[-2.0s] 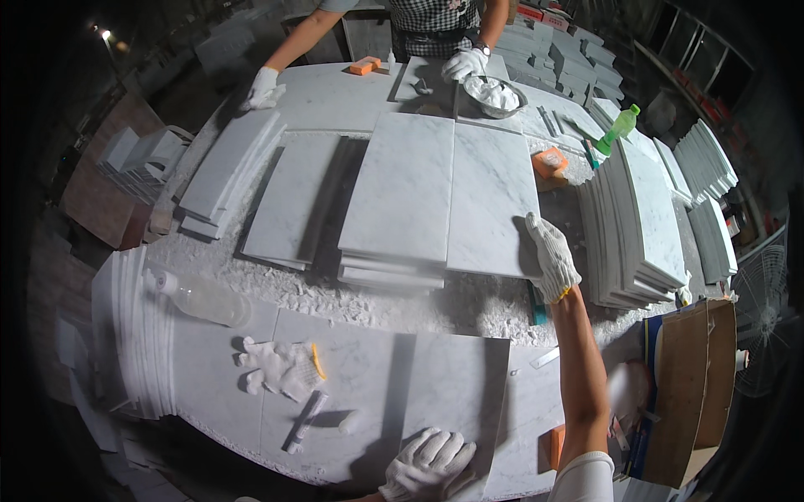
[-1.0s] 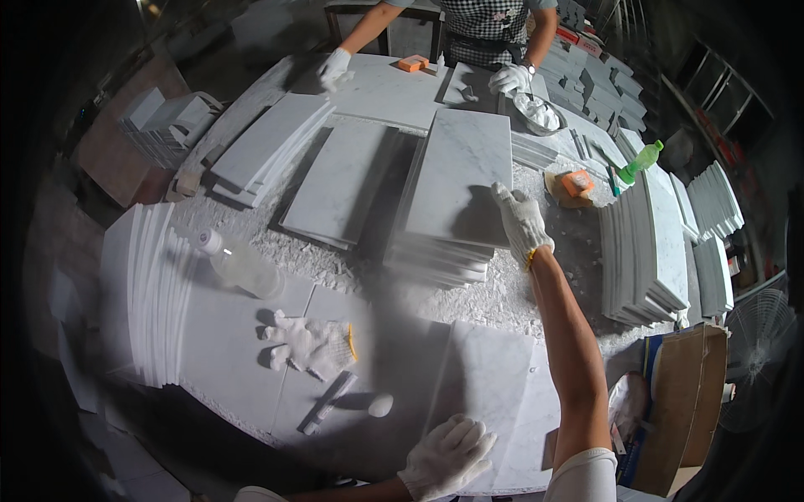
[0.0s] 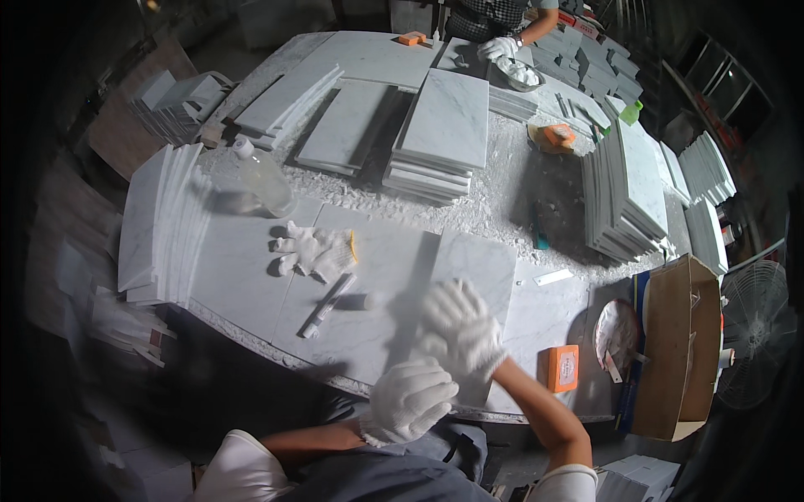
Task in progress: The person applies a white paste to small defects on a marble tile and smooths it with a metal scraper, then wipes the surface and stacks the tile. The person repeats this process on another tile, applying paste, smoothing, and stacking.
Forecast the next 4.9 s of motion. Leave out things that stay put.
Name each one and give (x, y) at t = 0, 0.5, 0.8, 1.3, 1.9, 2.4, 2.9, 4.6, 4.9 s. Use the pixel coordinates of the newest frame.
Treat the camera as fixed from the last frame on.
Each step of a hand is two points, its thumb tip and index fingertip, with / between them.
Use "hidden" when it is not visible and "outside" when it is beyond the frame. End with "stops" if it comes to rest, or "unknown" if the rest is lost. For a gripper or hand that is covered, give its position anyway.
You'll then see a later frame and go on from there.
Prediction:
white marble tile: (467, 301) (467, 301) (467, 301) (467, 301) (454, 316) (456, 317) (377, 300) (150, 214) (150, 214)
left hand: (450, 402)/(454, 386) (410, 391)/(414, 372) (432, 379)/(439, 358) (487, 340)/(497, 299) (413, 371)/(399, 331) (431, 340)/(420, 338) (326, 371)/(316, 314) (430, 405)/(435, 384) (378, 380)/(386, 363)
right hand: (427, 340)/(429, 296) (417, 352)/(420, 307) (429, 453)/(427, 428) (510, 417)/(511, 396) (451, 399)/(485, 379) (455, 404)/(485, 381) (435, 439)/(455, 391) (422, 340)/(427, 298) (464, 281)/(479, 248)

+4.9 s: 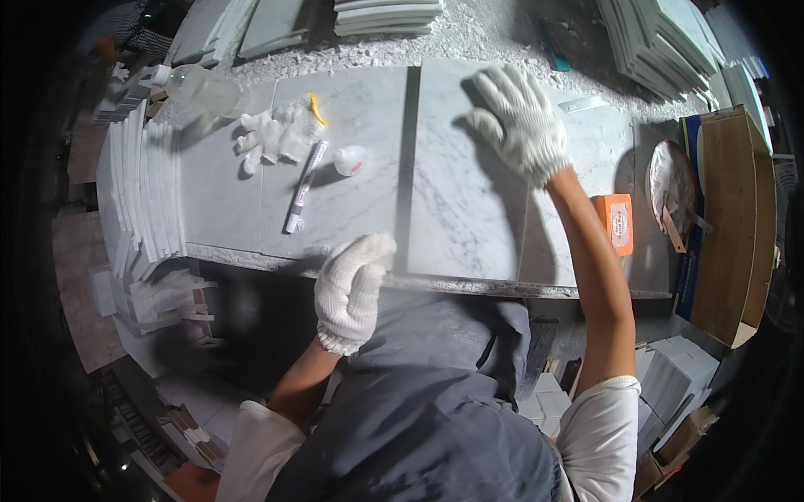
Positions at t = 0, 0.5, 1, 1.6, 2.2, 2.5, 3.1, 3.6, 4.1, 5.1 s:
white marble tile: (470, 169) (470, 169) (470, 169) (470, 169) (469, 171) (465, 168) (457, 167) (467, 163) outside outside
left hand: (367, 266)/(377, 240) (377, 243)/(385, 216) (369, 268)/(382, 247) (377, 256)/(385, 236) (391, 248)/(395, 230) (384, 233)/(394, 225) (370, 219)/(390, 228) (377, 229)/(407, 239) (438, 255)/(436, 227) (448, 260)/(446, 233)
right hand: (465, 115)/(477, 75) (410, 315)/(414, 251) (469, 104)/(489, 65) (522, 313)/(524, 287) (482, 309)/(512, 273) (479, 318)/(509, 273) (509, 207)/(481, 207) (502, 194)/(497, 195) (562, 8)/(549, 17) outside

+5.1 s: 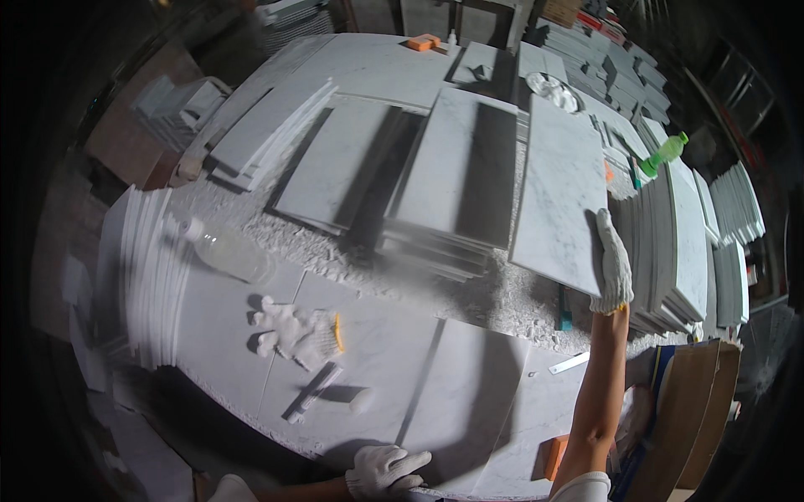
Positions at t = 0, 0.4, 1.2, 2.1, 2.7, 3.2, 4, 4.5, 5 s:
white marble tile: (563, 195) (428, 173) (346, 158) (332, 169) stops
white marble tile: (467, 402) (467, 402) (467, 402) (467, 402) (467, 402) (467, 402) (449, 433) (446, 458) (439, 445)
left hand: (420, 474)/(425, 455) (431, 475)/(434, 451) (433, 474)/(435, 454) (417, 470)/(425, 454) (391, 493)/(399, 472) (358, 453)/(368, 438) (381, 476)/(381, 454) (372, 456)/(370, 441) (394, 463)/(395, 444)
right hand: (601, 214)/(581, 212) (492, 172)/(464, 165) (372, 150)/(378, 168) (455, 396)/(477, 357) (457, 336)/(481, 298) outside/(417, 496) outside/(468, 489) outside/(494, 487) (455, 491)/(470, 470)

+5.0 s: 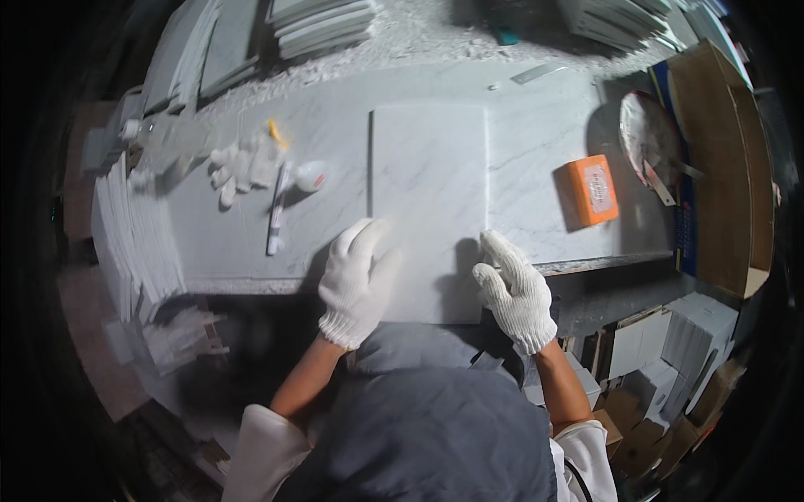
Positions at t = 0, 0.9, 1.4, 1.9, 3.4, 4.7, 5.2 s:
flat metal scraper: (657, 183) (667, 169) (646, 153) (649, 153) (505, 166) (453, 111) (490, 135)
small translucent glue bottle: (310, 176) (310, 176) (310, 176) (310, 176) (311, 177) (339, 182) (363, 143)
left hand: (391, 256)/(381, 229) (432, 263)/(434, 246) (436, 264)/(438, 248) (437, 262)/(437, 247) (322, 187)/(287, 172) (357, 184)/(333, 166) (372, 154)/(367, 117)
right hand: (478, 271)/(487, 240) (673, 191)/(677, 182) (654, 169)/(653, 162) (665, 174)/(661, 165) (493, 192)/(477, 180) (477, 135)/(465, 107) (505, 170)/(505, 141)

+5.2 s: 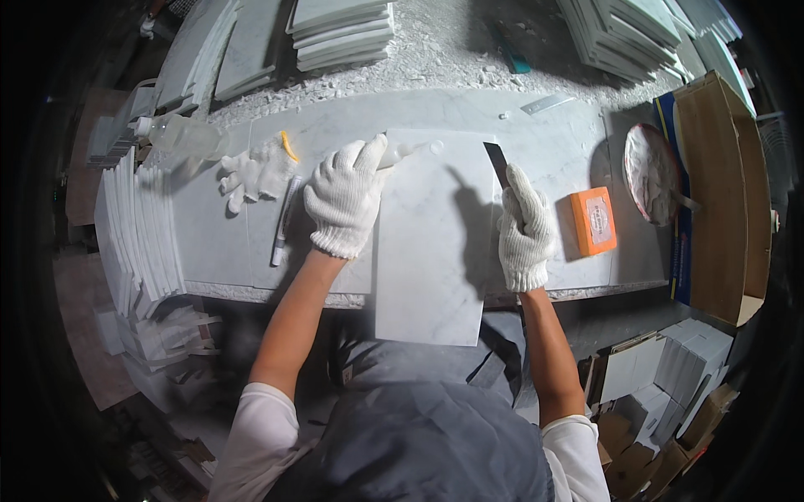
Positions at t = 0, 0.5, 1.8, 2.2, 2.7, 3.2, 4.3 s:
flat metal scraper: (498, 163) (493, 164) (492, 163) (493, 163) (495, 164) (581, 194) (638, 184)
small translucent glue bottle: (374, 163) (382, 157) (388, 161) (388, 160) (388, 159) (336, 160) (334, 182)
left hand: (382, 174)/(379, 137) (380, 174)/(384, 138) (382, 166)/(387, 138) (382, 158)/(386, 148) (385, 168)/(389, 142) (355, 166)/(337, 155) (344, 186)/(332, 181)
right hand: (510, 198)/(512, 170) (507, 200)/(509, 167) (505, 197)/(508, 167) (506, 199)/(508, 167) (510, 202)/(512, 165) (579, 236)/(595, 203) (647, 201)/(650, 189)

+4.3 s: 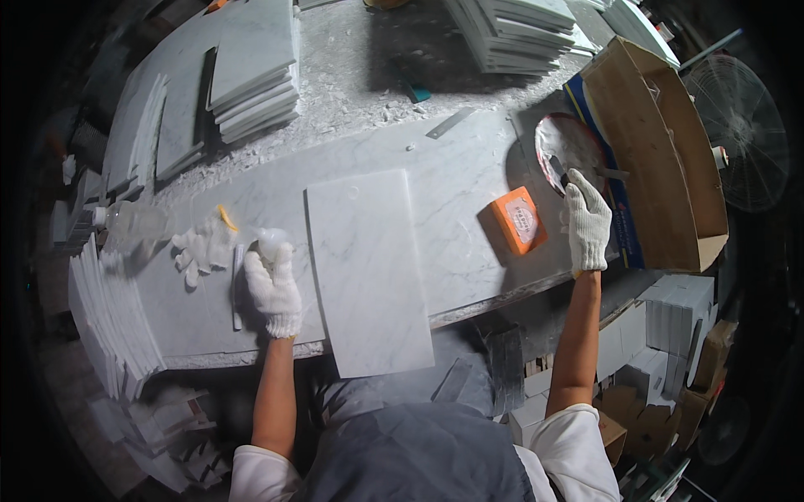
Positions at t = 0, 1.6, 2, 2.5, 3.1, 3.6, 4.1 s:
flat metal scraper: (560, 172) (331, 206) (334, 196) (356, 235) (361, 229) (360, 229) (431, 223)
small translucent glue bottle: (271, 243) (288, 240) (286, 239) (286, 234) (291, 222) (294, 221) (276, 229)
left hand: (282, 245)/(271, 243) (303, 245)/(279, 240) (301, 242)/(277, 241) (294, 241)/(274, 219) (289, 238)/(281, 210) (290, 239)/(283, 210) (286, 238)/(265, 219)
right hand: (572, 186)/(573, 173) (356, 223)/(344, 204) (356, 214)/(347, 200) (385, 256)/(369, 230) (397, 264)/(377, 231) (390, 261)/(375, 232) (437, 258)/(446, 221)

